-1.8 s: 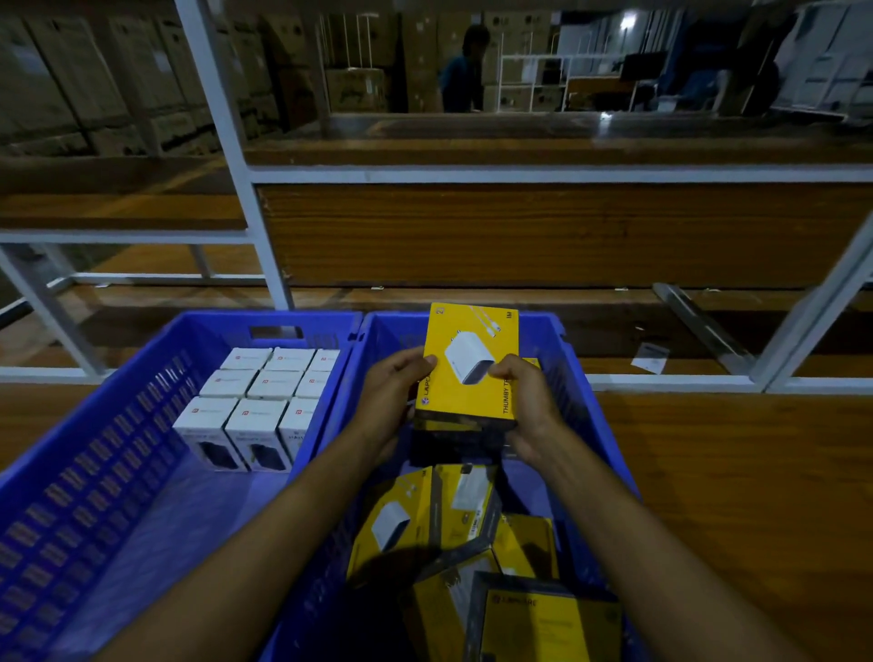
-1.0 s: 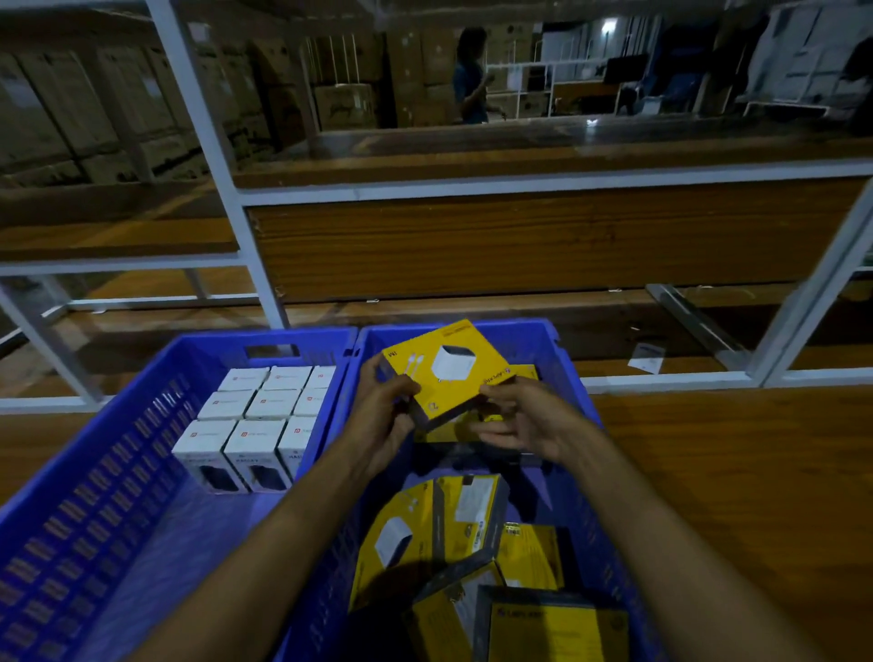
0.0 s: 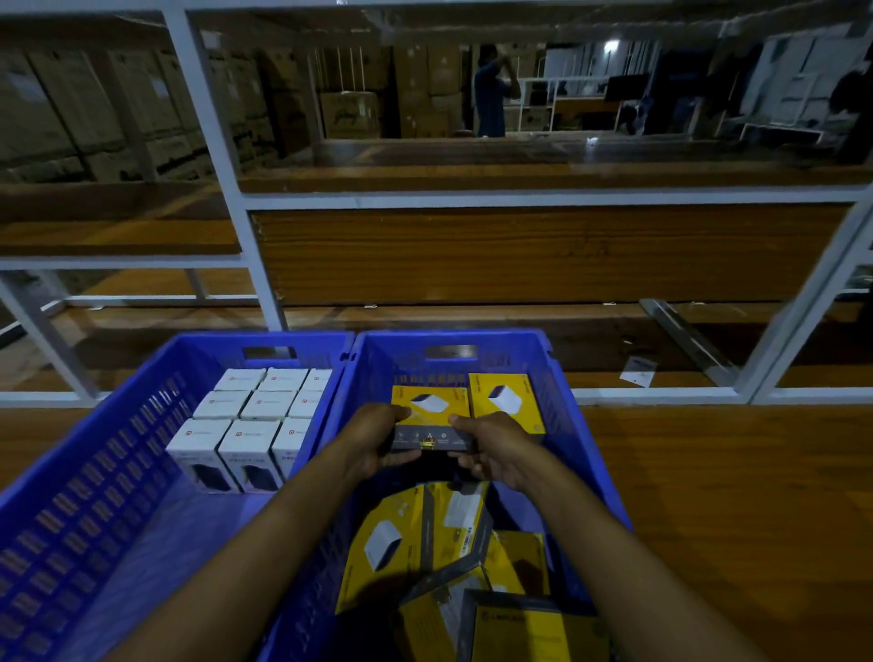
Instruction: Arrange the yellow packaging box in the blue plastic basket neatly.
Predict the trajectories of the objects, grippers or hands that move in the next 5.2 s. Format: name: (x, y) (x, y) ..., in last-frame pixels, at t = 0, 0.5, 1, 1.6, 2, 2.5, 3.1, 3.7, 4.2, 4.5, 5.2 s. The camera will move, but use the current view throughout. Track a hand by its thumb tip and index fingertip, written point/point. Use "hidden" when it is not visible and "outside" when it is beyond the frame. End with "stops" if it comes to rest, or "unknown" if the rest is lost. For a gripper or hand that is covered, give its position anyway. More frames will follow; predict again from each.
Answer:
yellow charger box: (454, 523) (454, 523) (454, 523) (454, 523) (447, 517) (453, 429) (436, 385) (460, 362) (436, 361) (439, 365) (459, 354)
left hand: (408, 411)/(409, 416) (436, 447)/(416, 419) (411, 430)/(403, 405) (417, 442)/(405, 416) (434, 470)/(420, 475) (441, 380)/(439, 393) (409, 361)/(419, 367) (434, 365)/(443, 350) (424, 367)/(441, 366) (415, 363)/(433, 354) (436, 378)/(438, 369)
right hand: (449, 417)/(455, 437) (459, 453)/(463, 442) (471, 446)/(475, 438) (462, 470)/(473, 474) (457, 477)/(480, 475) (494, 372)/(485, 381) (462, 393)/(456, 389) (474, 376)/(486, 355) (432, 399)/(440, 365) (483, 360)/(476, 368) (498, 361)/(477, 373)

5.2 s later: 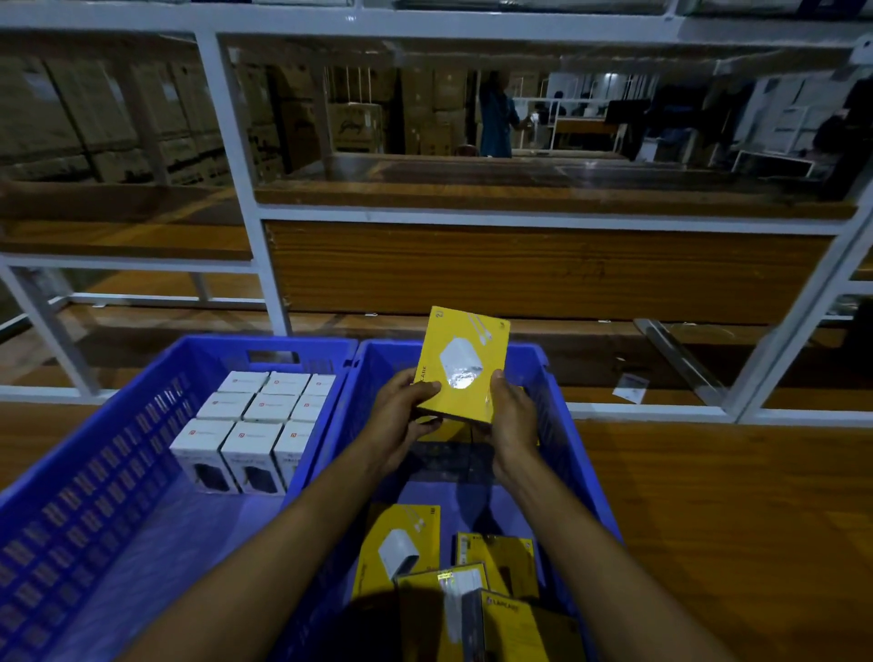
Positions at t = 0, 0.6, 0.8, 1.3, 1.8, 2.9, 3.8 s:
yellow charger box: (461, 364) (430, 382) (446, 406) (477, 393) (458, 376) (461, 383) (494, 402)
left hand: (437, 387)/(440, 378) (395, 359)/(399, 352) (415, 370)/(420, 359) (409, 385)/(423, 401) (433, 401)/(435, 376) (434, 441)/(441, 387) (475, 430)/(464, 438)
right hand: (497, 372)/(477, 383) (462, 380)/(462, 390) (469, 379)/(476, 376) (500, 381)/(504, 386) (480, 378)/(480, 388) (494, 406)/(487, 418) (512, 435)/(512, 435)

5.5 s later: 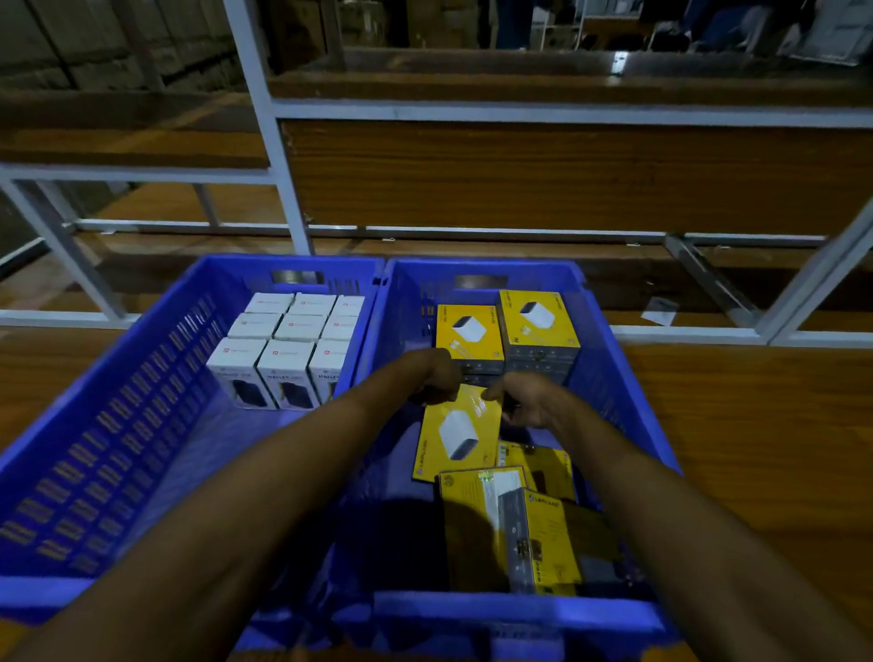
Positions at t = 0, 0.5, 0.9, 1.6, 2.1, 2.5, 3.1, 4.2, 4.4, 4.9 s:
yellow charger box: (458, 433) (472, 330) (463, 293) (499, 329) (459, 282) (474, 313) (470, 320) stops
left hand: (450, 390)/(447, 390) (445, 294)/(449, 305) (426, 282)/(437, 282) (490, 314)/(492, 311) (442, 275)/(449, 267) (456, 299)/(465, 303) (450, 354)/(429, 299) (461, 355)/(437, 294) (458, 365)/(450, 304) (495, 505)/(495, 470)
right hand: (487, 403)/(492, 394) (509, 298)/(496, 306) (480, 343)/(482, 324) (534, 296)/(526, 303) (487, 328)/(487, 312) (491, 337)/(495, 345) (470, 362)/(491, 374) (518, 358)/(523, 340) (509, 388)/(520, 361) (510, 495)/(516, 478)

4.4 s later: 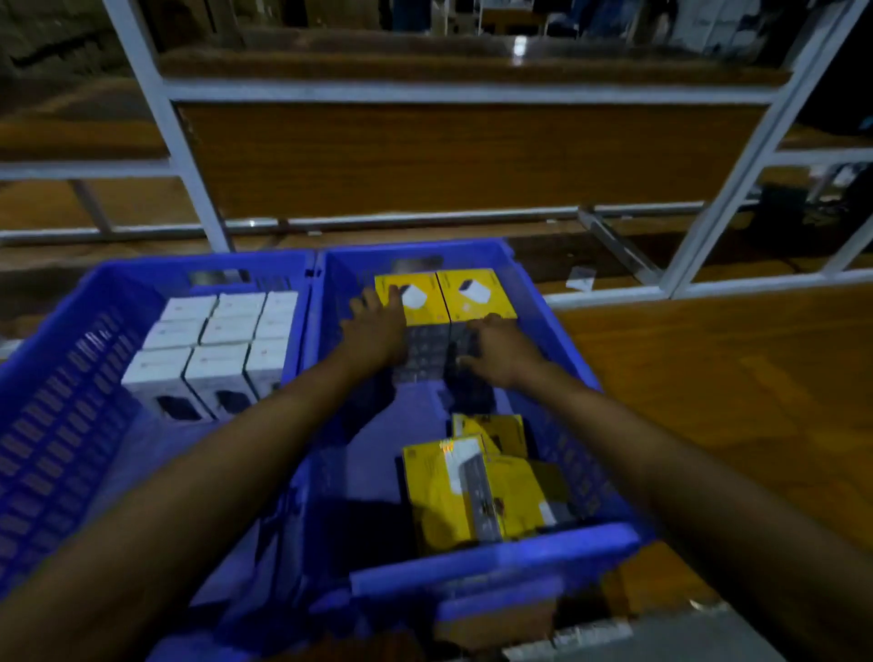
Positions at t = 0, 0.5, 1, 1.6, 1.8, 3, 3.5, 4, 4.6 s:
yellow charger box: (517, 496) (517, 520) (472, 436) (484, 341) (477, 318) (486, 318) (477, 392) (463, 376) (474, 368)
left hand: (404, 348)/(389, 288) (456, 475)/(452, 444) (449, 352)/(449, 372) (454, 315)/(459, 315) (451, 309)/(448, 277) (450, 328)/(450, 294) (436, 399)/(433, 402) (450, 337)/(442, 344) (435, 343)/(438, 361)
right hand: (456, 363)/(463, 337) (470, 462)/(473, 448) (465, 372)/(478, 392) (516, 297)/(496, 315) (549, 268)/(498, 318) (493, 356)/(494, 321) (490, 395)/(488, 369) (480, 358)/(470, 353) (495, 348)/(488, 363)

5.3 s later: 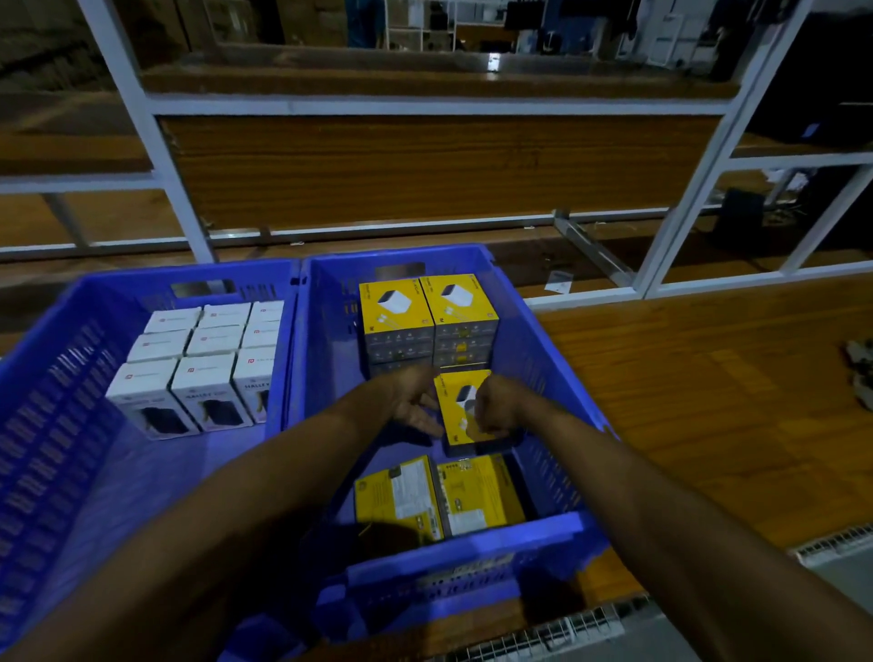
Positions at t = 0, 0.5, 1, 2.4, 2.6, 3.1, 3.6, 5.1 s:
yellow charger box: (468, 407) (469, 397) (491, 395) stops
yellow charger box: (479, 494) (479, 494) (479, 494) (468, 306) (492, 284) (490, 269) (503, 266) (480, 297)
left hand: (443, 372)/(440, 391) (428, 343)/(428, 364) (447, 428)/(436, 447) (400, 281)/(409, 301) (414, 297)/(445, 301) (421, 284)/(449, 293) (420, 282)/(443, 282) (433, 347)/(430, 305)
right hand: (482, 422)/(482, 419) (482, 422)/(480, 418) (483, 441)/(491, 440) (463, 329)/(458, 328) (469, 319)/(466, 325) (449, 329)/(438, 300) (477, 307)/(473, 308) (469, 350)/(472, 316)

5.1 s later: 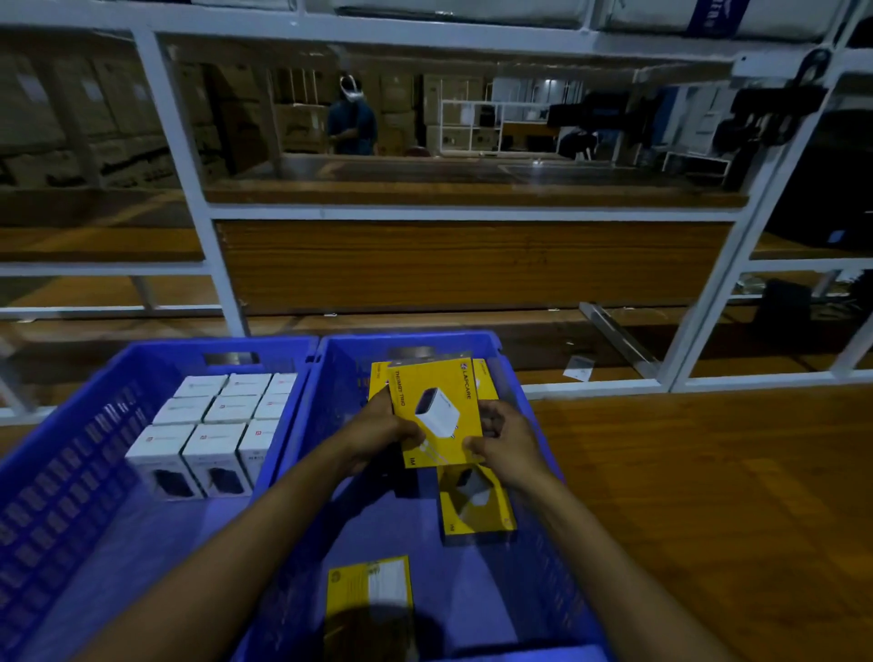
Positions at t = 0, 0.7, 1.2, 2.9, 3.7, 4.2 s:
yellow charger box: (368, 607) (368, 607) (368, 607) (374, 607) (432, 436) (426, 387)
yellow charger box: (435, 412) (402, 494) (412, 502) stops
left hand: (424, 437)/(428, 393) (376, 495)/(370, 484) (395, 441)/(402, 485) unknown
right hand: (462, 443)/(468, 407) (420, 517)/(429, 509) (441, 527)/(434, 498) (394, 584)/(409, 569) (465, 393)/(458, 397) (452, 389)/(447, 387)

